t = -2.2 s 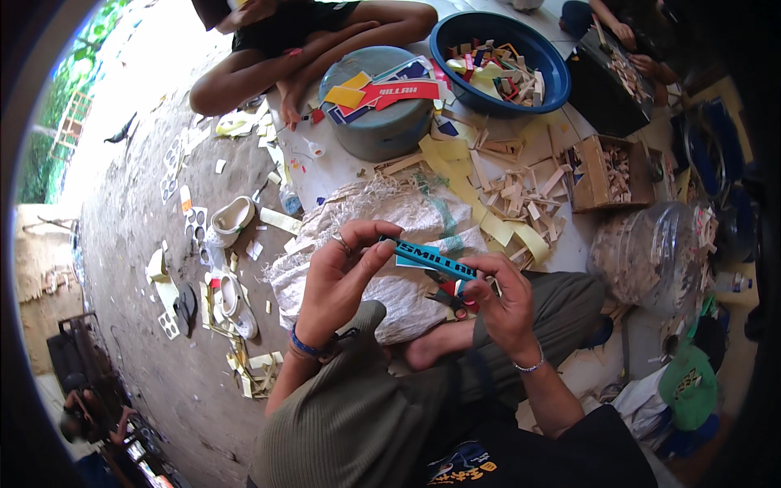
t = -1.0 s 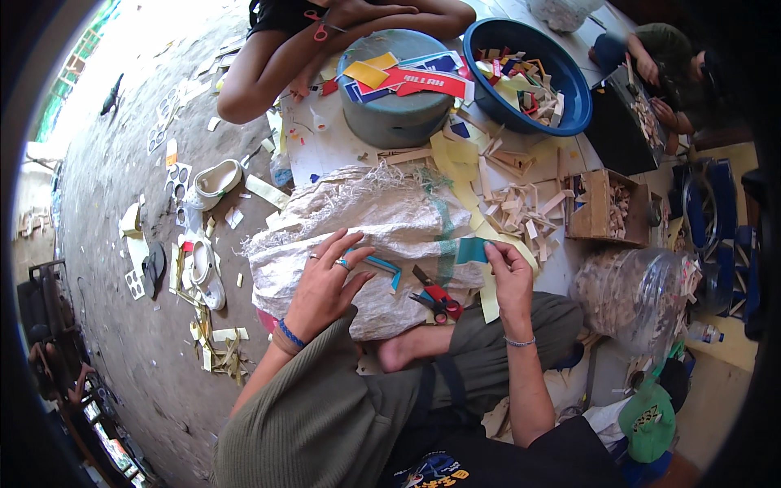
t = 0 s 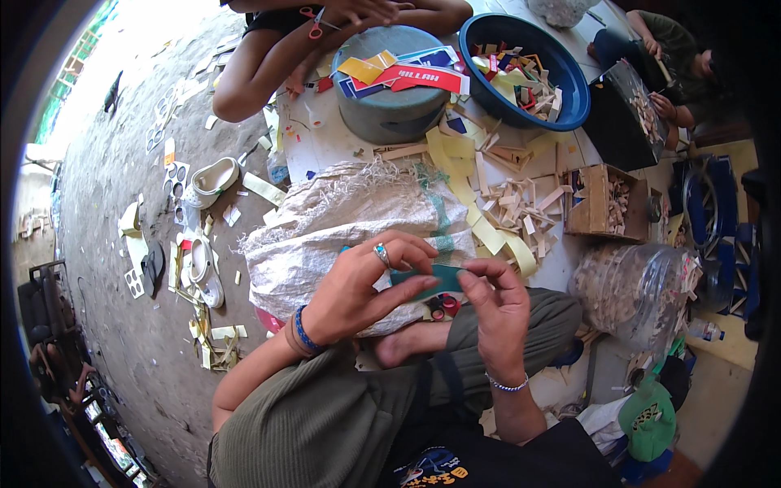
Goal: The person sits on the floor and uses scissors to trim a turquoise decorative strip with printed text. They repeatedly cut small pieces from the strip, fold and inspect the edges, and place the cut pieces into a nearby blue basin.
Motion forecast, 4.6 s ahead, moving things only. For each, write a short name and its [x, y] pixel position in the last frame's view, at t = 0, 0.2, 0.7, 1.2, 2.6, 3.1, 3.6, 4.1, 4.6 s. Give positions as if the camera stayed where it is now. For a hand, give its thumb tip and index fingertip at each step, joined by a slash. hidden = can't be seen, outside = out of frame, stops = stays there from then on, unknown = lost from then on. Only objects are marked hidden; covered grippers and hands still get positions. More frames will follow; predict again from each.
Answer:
plain turquoise sticker sheet: [427, 279] [423, 283] [414, 283] [413, 284] [410, 286] stops
right hand: [465, 278]/[467, 263] [464, 277]/[454, 269] [450, 279]/[440, 274] [453, 287]/[443, 275] [449, 286]/[442, 277] [450, 287]/[442, 278] [449, 292]/[441, 285] [449, 300]/[442, 289] [456, 303]/[449, 290]

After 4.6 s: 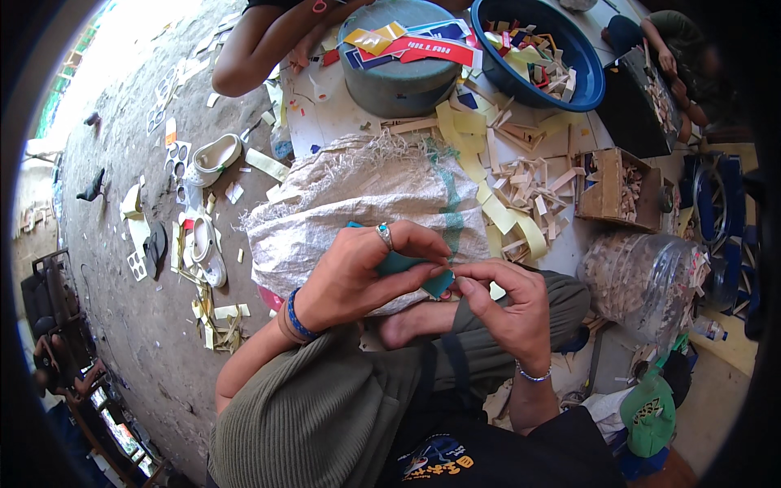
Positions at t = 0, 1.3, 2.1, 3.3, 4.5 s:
turquoise strip piece with black printed text: [354, 224] hidden hidden [354, 231] [442, 242]
plain turquoise sticker sheet: [417, 268] [448, 230] [441, 219] [461, 238] [467, 273]
pale yellow backing paper: hidden hidden [464, 229] [542, 193] [542, 193]
left hand: [432, 274]/[436, 251] [432, 277]/[445, 255] [405, 240]/[411, 222] [404, 257]/[414, 234] [441, 254]/[459, 220]
right hand: [467, 284]/[459, 270] [458, 267]/[450, 256] [491, 242]/[493, 236] [477, 231]/[479, 224] [486, 256]/[477, 246]

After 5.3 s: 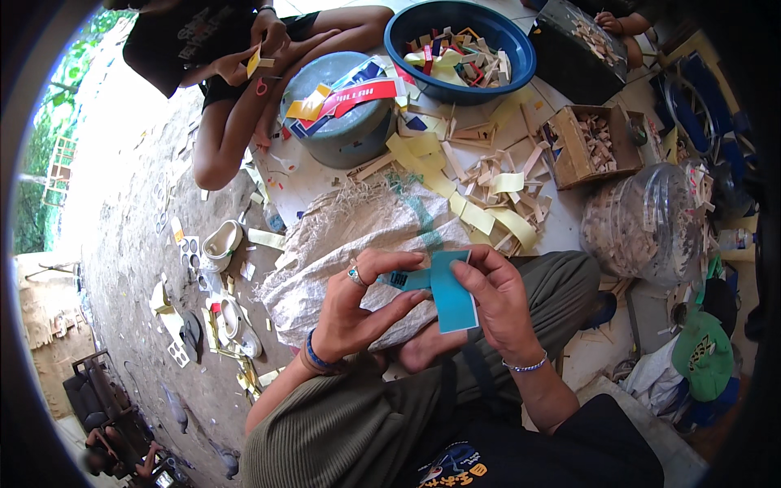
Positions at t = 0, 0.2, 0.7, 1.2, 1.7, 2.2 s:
turquoise strip piece with black printed text: [409, 281] [408, 282] [410, 285] [405, 288] [404, 290] [404, 296]
plain turquoise sticker sheet: [453, 292] [450, 293] [448, 294] [436, 293] stops
left hand: [420, 298]/[418, 256] [420, 301]/[417, 260] [418, 303]/[418, 271] [412, 307]/[405, 257] [412, 311]/[402, 256] [412, 316]/[406, 276]
right hand: [460, 268]/[453, 259] [458, 269]/[449, 260] [450, 277]/[450, 260] [435, 295]/[445, 240] [439, 305]/[437, 271] [439, 307]/[431, 278]

